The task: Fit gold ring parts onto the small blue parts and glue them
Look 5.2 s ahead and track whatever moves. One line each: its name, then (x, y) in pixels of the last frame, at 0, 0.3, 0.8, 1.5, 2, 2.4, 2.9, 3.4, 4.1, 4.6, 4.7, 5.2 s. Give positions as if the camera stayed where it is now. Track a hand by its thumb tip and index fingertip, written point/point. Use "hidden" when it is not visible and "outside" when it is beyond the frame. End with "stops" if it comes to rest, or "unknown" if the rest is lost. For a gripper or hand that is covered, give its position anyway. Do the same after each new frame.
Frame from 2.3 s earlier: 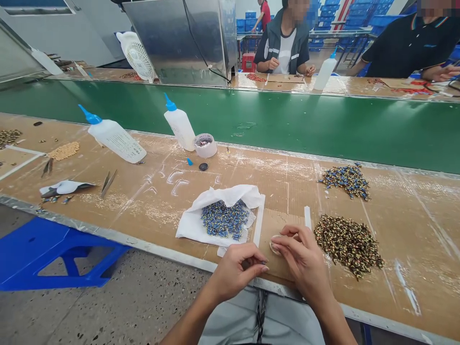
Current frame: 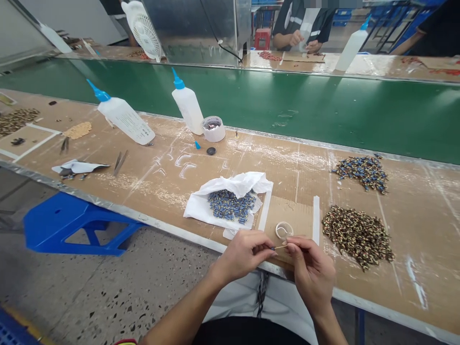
thin wooden glue stick: (282, 246) (290, 233) stops
small blue part: (273, 248) (273, 247) (270, 242) (272, 245) (286, 250) (287, 251) (290, 255) (288, 262) (285, 259) (285, 261) stops
small gold ring part: hidden hidden hidden (357, 262) (319, 258) (299, 252) (294, 254) (293, 261) (288, 259) (289, 260) stops
left hand: (276, 253)/(272, 256) (275, 251)/(273, 252) (267, 243)/(273, 246) (270, 246)/(271, 249) (284, 255)/(284, 256) (284, 252)/(288, 254) (287, 255)/(289, 259) (284, 257)/(282, 266) (284, 260)/(283, 265) unknown
right hand: (291, 246)/(287, 244) (301, 237)/(297, 236) (320, 243)/(316, 233) (366, 269)/(356, 262) (328, 268)/(325, 260) (302, 259)/(301, 259) (296, 261)/(294, 262) (294, 264)/(300, 278) (291, 267)/(293, 272) unknown

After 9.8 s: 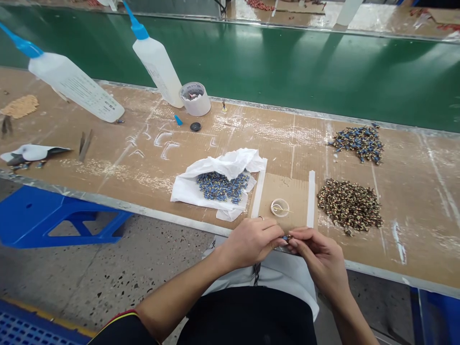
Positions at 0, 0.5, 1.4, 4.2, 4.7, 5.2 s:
small blue part: hidden hidden hidden (208, 166) (238, 206) (252, 211)
left hand: (286, 242)/(278, 242) (280, 235)/(275, 244) (271, 237)/(272, 247) (209, 168)/(211, 169) (237, 208)/(241, 210) (256, 214)/(256, 210)
right hand: (292, 241)/(290, 238) (292, 241)/(289, 244) (287, 240)/(288, 249) unknown

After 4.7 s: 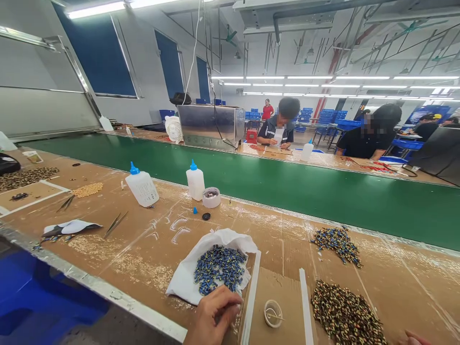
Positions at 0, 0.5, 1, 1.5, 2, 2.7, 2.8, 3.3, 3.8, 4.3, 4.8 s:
thin wooden glue stick: (275, 316) (275, 316) (275, 316) (275, 316) (275, 316) (275, 316) (274, 318) (280, 314) (289, 315) (289, 336) (286, 340)
small blue part: (240, 305) (254, 312) (260, 325) (258, 326) (246, 336) (251, 342) outside (249, 332) outside (271, 338) (272, 340)
left hand: (239, 307)/(242, 312) (257, 316)/(257, 313) (259, 321)/(263, 331) (255, 326)/(258, 342) (245, 330)/outside (251, 344)/outside (247, 343)/outside (246, 334)/(257, 331) outside (270, 344)/outside (272, 344)/outside

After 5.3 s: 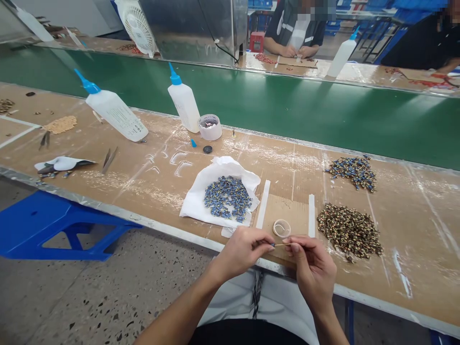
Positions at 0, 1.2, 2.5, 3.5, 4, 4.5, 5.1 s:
thin wooden glue stick: (283, 244) (284, 228) (284, 228) (284, 228) hidden hidden hidden
small blue part: (273, 245) (271, 243) (295, 288) outside (333, 269) (314, 182) (321, 175)
small gold ring part: hidden (335, 248) (301, 286) outside (344, 269) (322, 180) (328, 172)
left hand: (273, 247)/(275, 249) (269, 244)/(269, 246) (293, 293)/(296, 294) outside (330, 274)/(322, 277) (305, 175)/(296, 197) (311, 169)/(304, 198)
right hand: (293, 248)/(291, 244) (340, 251)/(350, 256) (303, 297)/(302, 294) outside (345, 280)/(346, 282) (323, 188)/(321, 185) (331, 180)/(339, 190)

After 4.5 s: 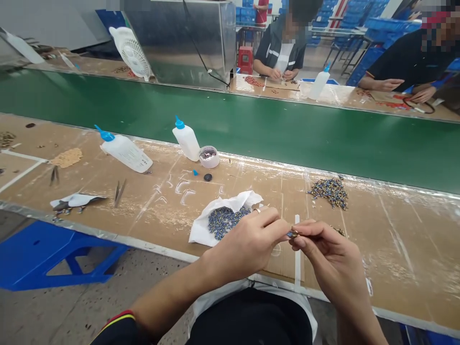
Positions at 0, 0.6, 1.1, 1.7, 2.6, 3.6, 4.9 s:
small blue part: (290, 235) (294, 231) (332, 250) (366, 250) (342, 250) (321, 250) (334, 218)
small gold ring part: (295, 234) (298, 229) (335, 248) (373, 252) (347, 250) (324, 248) (336, 218)
left hand: (284, 233)/(281, 244) (288, 229)/(284, 247) (322, 245)/(321, 264) (376, 253)/(366, 272) (338, 249)/(331, 264) (302, 246)/(309, 258) (236, 211)/(234, 210)
right hand: (295, 240)/(295, 236) (300, 234)/(304, 241) (333, 253)/(340, 265) (382, 255)/(379, 249) (346, 253)/(348, 251) (324, 251)/(333, 261) (337, 217)/(335, 220)

